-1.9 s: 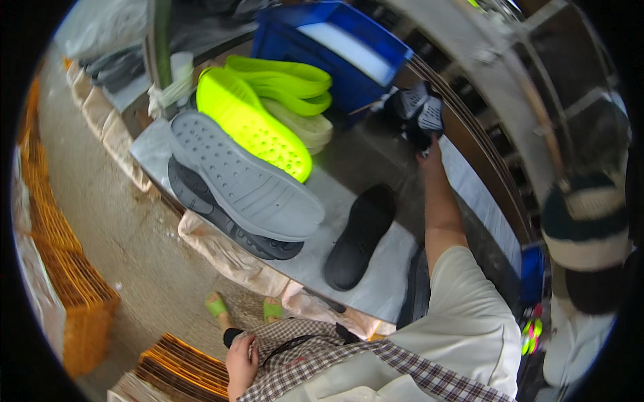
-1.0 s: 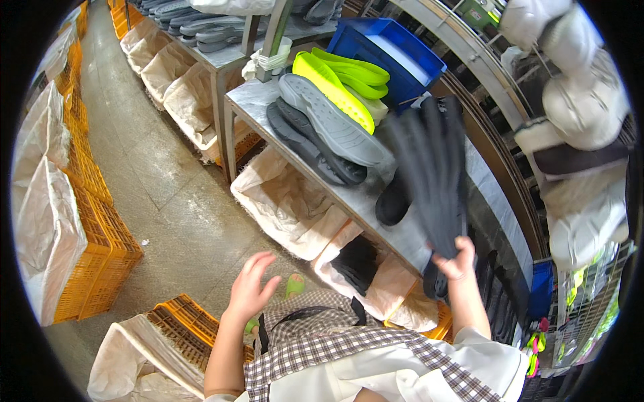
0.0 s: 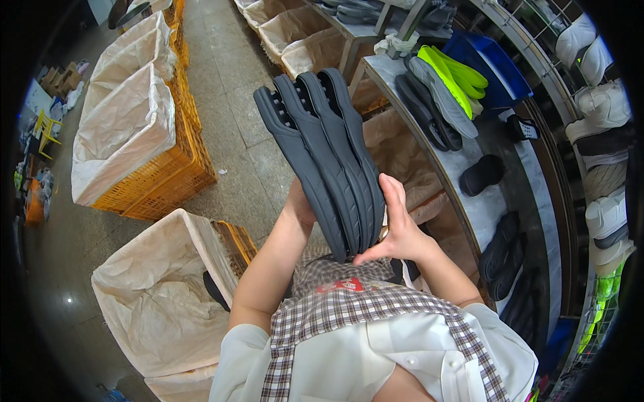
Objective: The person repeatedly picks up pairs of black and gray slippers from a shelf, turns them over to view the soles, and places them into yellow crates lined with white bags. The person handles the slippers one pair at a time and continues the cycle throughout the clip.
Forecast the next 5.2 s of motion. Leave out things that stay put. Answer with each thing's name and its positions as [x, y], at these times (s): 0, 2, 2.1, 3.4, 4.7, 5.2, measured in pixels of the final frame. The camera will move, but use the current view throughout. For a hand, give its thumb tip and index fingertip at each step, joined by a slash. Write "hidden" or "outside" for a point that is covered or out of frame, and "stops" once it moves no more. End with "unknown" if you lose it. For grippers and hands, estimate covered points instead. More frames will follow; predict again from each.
stack of black slipper soles: [327, 161] [335, 186] [334, 186] [313, 195] [316, 193] [367, 196]
left hand: [317, 152]/[342, 142] [314, 191]/[335, 179] [304, 191]/[330, 179] [259, 180]/[300, 159] [275, 177]/[312, 159] [374, 202]/[350, 168]
right hand: [359, 267]/[379, 173] [394, 176]/[367, 164] [404, 171]/[371, 162] [387, 178]/[351, 177] [390, 189]/[353, 183] [372, 226]/[398, 191]

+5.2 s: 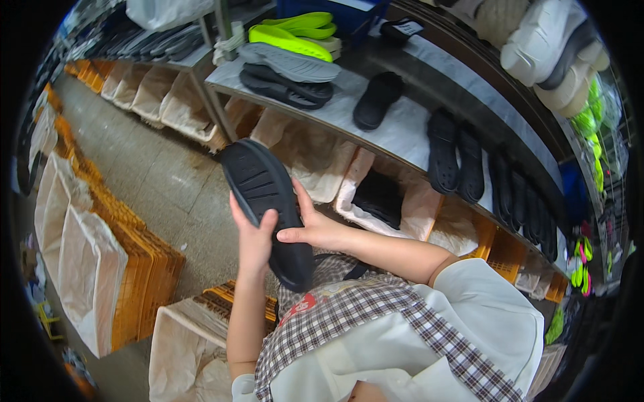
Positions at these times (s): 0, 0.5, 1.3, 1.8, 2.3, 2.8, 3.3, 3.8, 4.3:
stack of black slipper soles: [267, 206] [420, 123] [407, 114] stops
stack of black slipper soles: [401, 30] [401, 30] [401, 30] [409, 31] [419, 48] [193, 199] [207, 240] [214, 232] [211, 221]
left hand: [271, 209]/[238, 192] [370, 175]/[368, 141] [360, 163]/[368, 148] [285, 223]/[264, 211] [286, 192]/[267, 168] [185, 213]/[188, 189] [191, 238]/[213, 217] [197, 237]/[201, 216] [223, 235]/[209, 216]
right hand: [277, 235]/[293, 180] [440, 117]/[420, 117] [413, 40]/[414, 44] [412, 38]/[410, 40] [464, 86]/[454, 85] [265, 249]/[253, 176] [226, 227]/[213, 206] [229, 221]/[222, 198] [249, 243]/[223, 192]

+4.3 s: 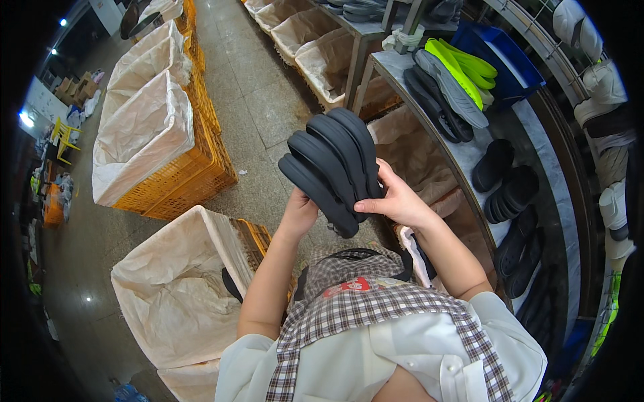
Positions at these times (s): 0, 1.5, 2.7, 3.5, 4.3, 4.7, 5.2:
stack of black slipper soles: [334, 169] [327, 187] [340, 189] [344, 183] [488, 167] [495, 169] [503, 157]
left hand: [328, 187]/[325, 163] [274, 186]/[303, 171] [312, 171]/[320, 162] [308, 173]/[329, 161] [484, 157]/[478, 142] [498, 159]/[491, 153] [444, 116]/[453, 102]
right hand: [357, 209]/[360, 154] [409, 157]/[374, 139] [360, 210]/[353, 182] [406, 203]/[377, 182] [508, 212]/[523, 201] [512, 207]/[521, 198] [486, 154]/[502, 142]

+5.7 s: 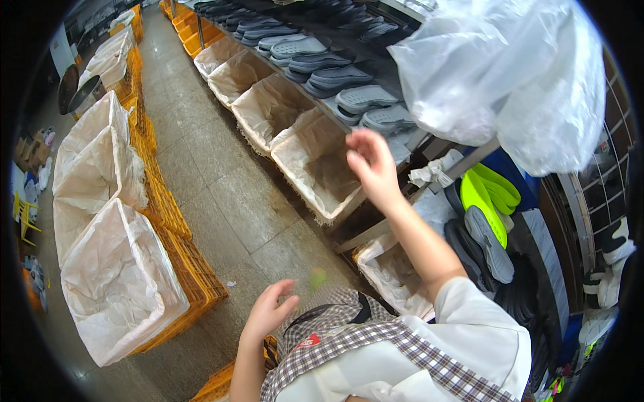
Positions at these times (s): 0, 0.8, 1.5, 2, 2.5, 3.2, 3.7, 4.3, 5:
stack of gray slipper soles: hidden [455, 92] [455, 90] [338, 45] [179, 80] [164, 93] [173, 102] [171, 102] [200, 104]
left hand: [297, 299]/[291, 283] [261, 173]/[259, 170] [244, 169]/[244, 166] [210, 144]/[216, 129] [165, 89]/[185, 85] [163, 94]/[182, 87] [168, 99]/[188, 94] [168, 103]/[186, 99] [177, 108]/[185, 99]
right hand: [350, 157]/[353, 136] [458, 106]/[464, 124] [463, 106]/[459, 108] [360, 89]/[350, 92] [196, 125]/[199, 84] [174, 133]/[184, 79] [190, 90]/[199, 81] [185, 97]/[200, 86] [203, 123]/[206, 94]

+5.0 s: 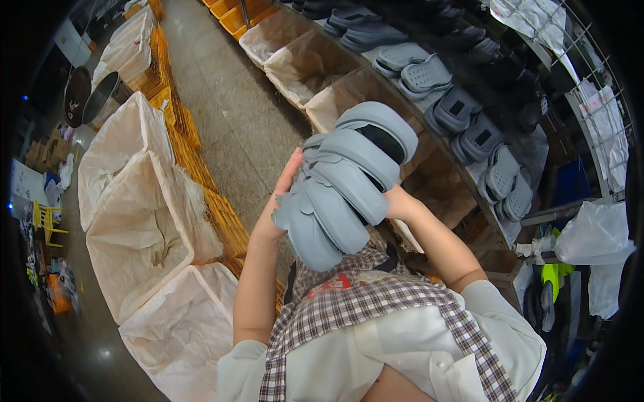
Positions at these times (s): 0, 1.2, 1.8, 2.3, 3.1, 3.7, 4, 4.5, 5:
stack of gray slipper soles: [344, 183] [319, 196] [324, 203] [334, 200] [349, 196] [330, 207] [327, 211] [326, 213] [333, 211]
left hand: [301, 182]/[301, 155] [280, 213]/[281, 180] [277, 219]/[295, 206] [286, 216]/[302, 200] [299, 208]/[316, 188] unknown
right hand: [351, 210]/[349, 163] [362, 229]/[355, 170] [366, 234]/[359, 174] [383, 242]/[373, 174] [398, 237]/[390, 168] [378, 243]/[373, 177] [377, 244]/[370, 182] [373, 250]/[366, 189] [382, 240]/[370, 187]

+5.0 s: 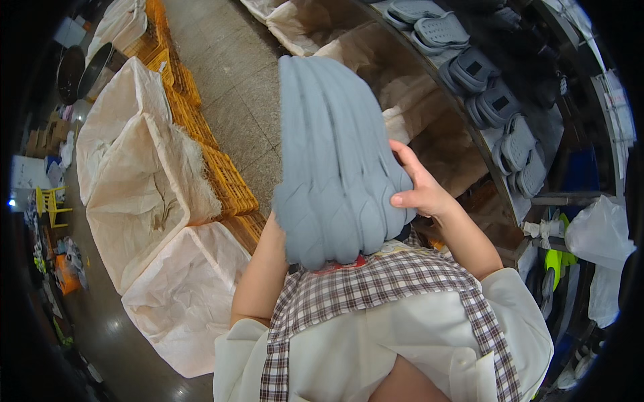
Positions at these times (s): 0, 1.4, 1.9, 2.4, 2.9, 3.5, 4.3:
stack of gray slipper soles: [337, 166] [341, 149] [341, 223] [211, 301] [247, 255] [221, 262] hidden
right hand: [392, 202]/[380, 140] [356, 142]/[341, 143] [309, 207]/[309, 218] [290, 189]/[289, 186] [359, 209]/[361, 203] [323, 230]/[323, 219] [551, 110]/[550, 113]

